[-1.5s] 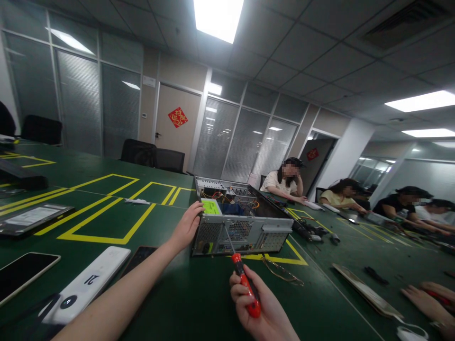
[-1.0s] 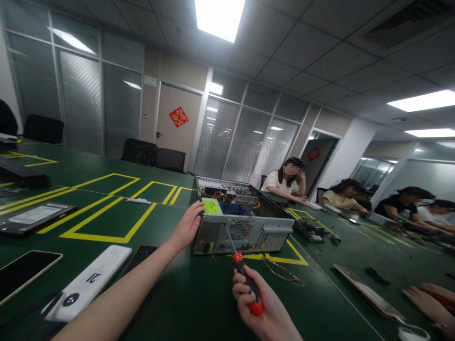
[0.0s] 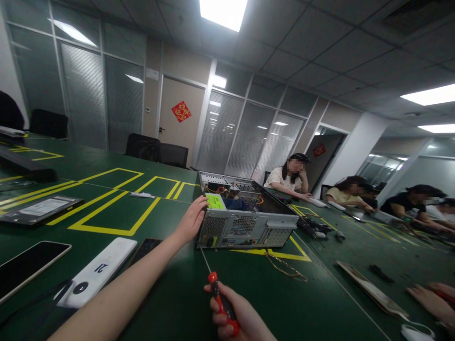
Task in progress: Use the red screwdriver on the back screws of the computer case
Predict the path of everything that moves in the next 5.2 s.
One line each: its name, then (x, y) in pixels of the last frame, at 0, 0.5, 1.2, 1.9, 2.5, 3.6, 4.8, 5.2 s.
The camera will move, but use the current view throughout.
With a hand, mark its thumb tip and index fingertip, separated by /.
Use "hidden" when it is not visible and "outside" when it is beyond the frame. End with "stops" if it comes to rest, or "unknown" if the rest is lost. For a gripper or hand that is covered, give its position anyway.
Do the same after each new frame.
red and black screwdriver: (220, 297) (219, 298) (218, 297) (216, 296) (214, 297) (218, 294) (225, 275) (223, 274)
right hand: (219, 281)/(208, 288) (218, 281)/(208, 289) (218, 279)/(210, 288) (212, 284)/(211, 300) (214, 284)/(207, 298) (216, 281)/(213, 296) (228, 264)/(216, 273) (225, 263)/(214, 272)

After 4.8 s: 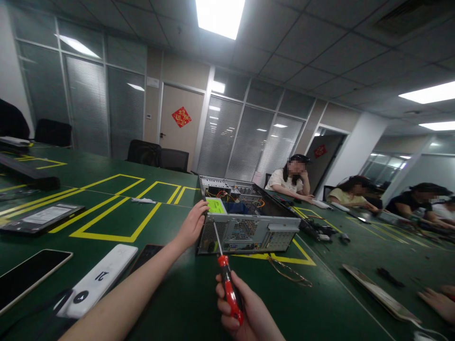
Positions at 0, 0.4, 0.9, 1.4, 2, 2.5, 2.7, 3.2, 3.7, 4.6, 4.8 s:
red and black screwdriver: (227, 280) (225, 279) (227, 280) (223, 272) (227, 274) (232, 270) (229, 274) (246, 291) (242, 301) (229, 306) (223, 307)
right hand: (230, 270)/(218, 279) (227, 268)/(216, 278) (229, 269)/(218, 278) (237, 292)/(217, 267) (234, 270)/(216, 269) (241, 274)/(224, 274) (232, 280)/(221, 274) (251, 283)/(235, 289) (244, 291)/(233, 301) (224, 296)/(222, 303) (216, 298)/(217, 305)

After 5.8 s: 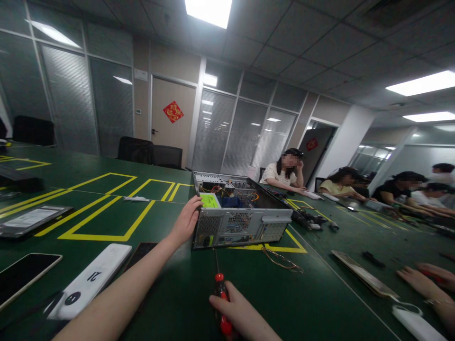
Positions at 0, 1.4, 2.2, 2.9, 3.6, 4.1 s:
red and black screwdriver: (223, 296) (235, 286) (231, 285) (238, 278) (237, 281) (238, 283)
right hand: (211, 297)/(215, 293) (234, 274)/(228, 283) (231, 292)/(228, 277) (238, 283)/(241, 263) (246, 277)/(240, 266) (248, 273)/(241, 270)

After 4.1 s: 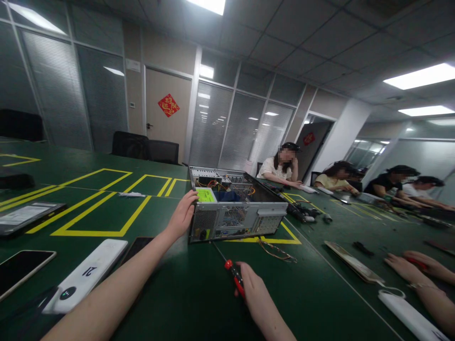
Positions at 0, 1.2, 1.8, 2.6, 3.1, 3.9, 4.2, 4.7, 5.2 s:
red and black screwdriver: (234, 274) (236, 273) (237, 271) (236, 271) (234, 270) (232, 270) (235, 262) (228, 249) (225, 246)
right hand: (244, 264)/(237, 262) (237, 281)/(235, 271) (238, 278)/(235, 268) (236, 277)/(235, 268) (239, 279)/(232, 258) (239, 284)/(229, 263) (238, 271)/(231, 254) (231, 257)/(225, 240) (225, 250)/(222, 239)

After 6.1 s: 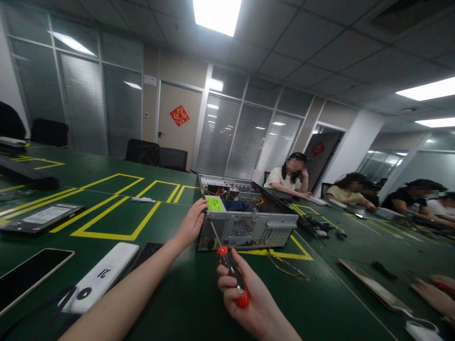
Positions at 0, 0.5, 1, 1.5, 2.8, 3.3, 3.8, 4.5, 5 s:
red and black screwdriver: (230, 269) (227, 271) (227, 271) (243, 287) (243, 295) (240, 291) (240, 292) stops
right hand: (231, 252)/(225, 261) (229, 253)/(221, 263) (229, 255)/(220, 265) (240, 272)/(234, 282) (238, 287)/(240, 288) (242, 278)/(235, 288) (241, 279)/(233, 288) (244, 280)/(240, 291) (245, 278)/(237, 284)

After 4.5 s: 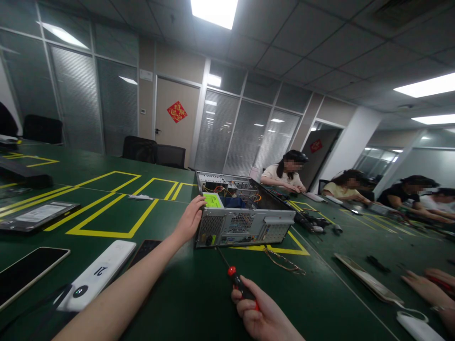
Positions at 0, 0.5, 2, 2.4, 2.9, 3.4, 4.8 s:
red and black screwdriver: (240, 284) (241, 285) (246, 270) (246, 269) (240, 259) (248, 260) (242, 279)
right hand: (241, 275)/(238, 286) (243, 273)/(235, 280) (248, 259)/(237, 261) (248, 259)/(237, 259) (255, 267)/(237, 248) (253, 257)/(244, 261) (242, 286)/(241, 266)

